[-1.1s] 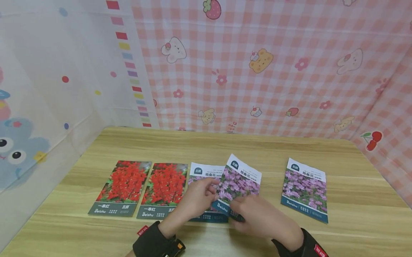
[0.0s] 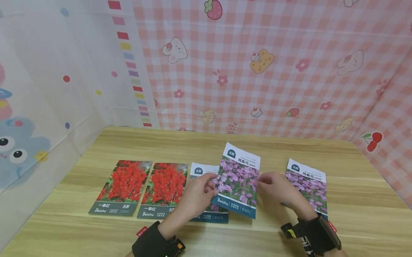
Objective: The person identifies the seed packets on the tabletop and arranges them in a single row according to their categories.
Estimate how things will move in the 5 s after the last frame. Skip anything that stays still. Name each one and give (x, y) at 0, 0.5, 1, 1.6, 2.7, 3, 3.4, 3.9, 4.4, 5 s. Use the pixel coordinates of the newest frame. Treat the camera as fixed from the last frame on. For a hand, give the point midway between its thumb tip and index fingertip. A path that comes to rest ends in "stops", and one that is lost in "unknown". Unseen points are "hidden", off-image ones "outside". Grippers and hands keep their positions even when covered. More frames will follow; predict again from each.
purple flower seed packet: (238, 180) (239, 180) (243, 187) (249, 192) stops
left hand: (217, 182) (219, 187) (227, 197) (231, 209) unknown
right hand: (252, 181) (253, 180) (257, 186) (263, 189) (260, 180) (251, 182) (250, 185) (253, 182) (272, 171) (297, 172)

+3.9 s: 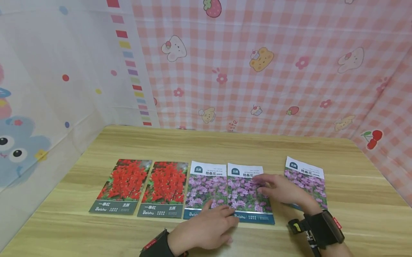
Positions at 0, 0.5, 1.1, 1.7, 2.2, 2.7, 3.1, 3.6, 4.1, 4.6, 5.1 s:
purple flower seed packet: (305, 186) (305, 186) (305, 187) (304, 187) (303, 189) (294, 194) (291, 197) stops
left hand: (235, 227) (242, 228) (256, 237) (273, 236) (275, 241) (280, 240) (281, 243) (280, 243) (279, 244) (277, 239) unknown
right hand: (252, 181) (271, 169) (297, 171) (302, 176) (297, 178) (290, 182) (287, 185) (285, 186) (284, 185) (285, 181) unknown

